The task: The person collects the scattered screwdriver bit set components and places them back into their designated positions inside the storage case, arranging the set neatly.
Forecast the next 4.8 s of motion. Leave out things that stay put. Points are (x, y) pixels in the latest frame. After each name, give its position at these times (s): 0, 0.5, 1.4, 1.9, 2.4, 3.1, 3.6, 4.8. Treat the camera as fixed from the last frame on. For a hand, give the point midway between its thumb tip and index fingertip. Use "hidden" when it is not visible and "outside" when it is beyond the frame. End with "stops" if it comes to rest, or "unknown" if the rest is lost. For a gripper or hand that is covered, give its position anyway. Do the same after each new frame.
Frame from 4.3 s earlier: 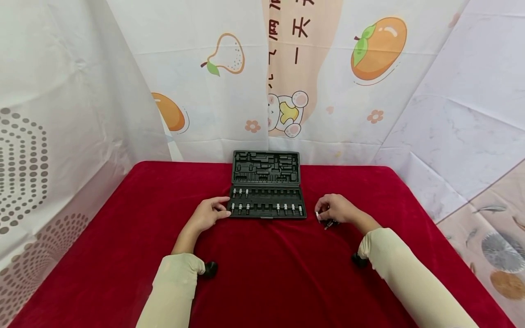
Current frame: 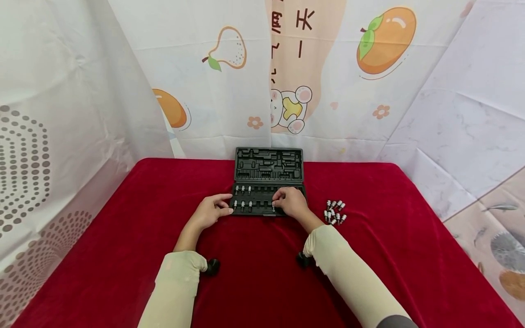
silver screwdriver bit socket: (326, 213) (326, 213) hidden hidden hidden hidden (326, 213) (318, 206)
right hand: (271, 204) (271, 201) (288, 198) (302, 198) (310, 202) (319, 213) (323, 217) (317, 208)

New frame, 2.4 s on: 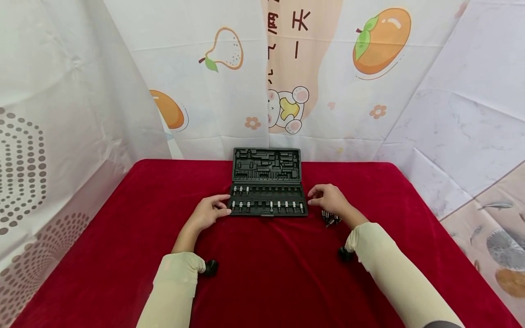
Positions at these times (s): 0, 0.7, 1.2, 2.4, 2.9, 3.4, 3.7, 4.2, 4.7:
silver screwdriver bit socket: hidden hidden (323, 213) (316, 206) (305, 201) (299, 200) (298, 201) (295, 200) (288, 200)
right hand: (308, 202) (317, 212) (321, 216) (314, 208) (303, 202) (297, 202) (296, 204) (293, 202) (286, 202)

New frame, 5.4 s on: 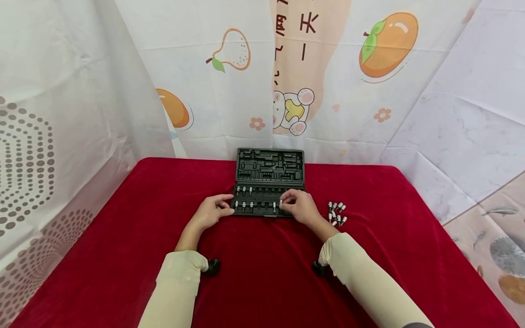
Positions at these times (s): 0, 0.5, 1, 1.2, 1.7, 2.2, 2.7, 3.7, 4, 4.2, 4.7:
silver screwdriver bit socket: (281, 202) (276, 204) (269, 205) stops
right hand: (278, 205) (272, 206) (266, 207) (265, 207) (264, 206) (264, 201) (273, 197) (299, 193) (306, 193) (311, 194) (321, 199)

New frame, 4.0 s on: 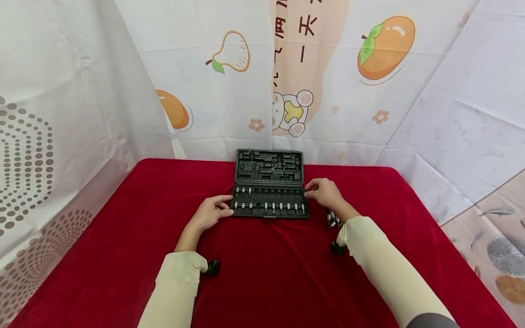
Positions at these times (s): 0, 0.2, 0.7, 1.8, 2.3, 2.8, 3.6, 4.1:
silver screwdriver bit socket: (329, 206) (329, 206) (329, 206) (329, 205) (328, 200) (323, 199) (306, 199) (296, 201)
right hand: (305, 194) (310, 195) (320, 200) (328, 208) (328, 202) (323, 200) (305, 201) (296, 203)

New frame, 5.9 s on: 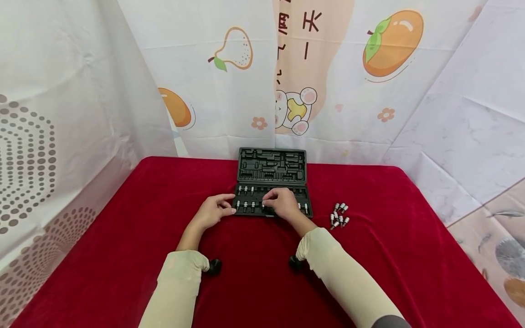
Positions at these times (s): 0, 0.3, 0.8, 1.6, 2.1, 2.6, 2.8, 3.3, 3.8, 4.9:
right hand: (260, 203) (258, 204) (258, 200) (257, 201) (257, 201) (257, 201) (257, 201) (272, 196) (291, 192) (321, 197)

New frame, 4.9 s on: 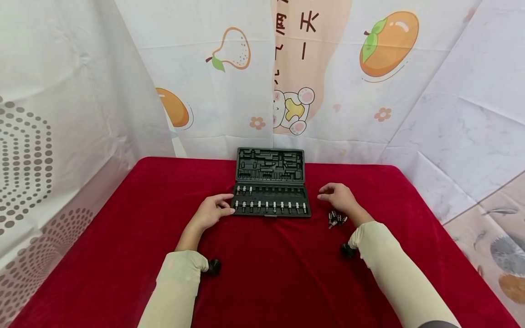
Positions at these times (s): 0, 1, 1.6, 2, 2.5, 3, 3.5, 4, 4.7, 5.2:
silver screwdriver bit socket: hidden (334, 206) (334, 204) (331, 197) (323, 194) (312, 190) (306, 190) stops
right hand: (319, 196) (335, 206) (335, 206) (331, 199) (322, 193) (311, 190) (304, 190) stops

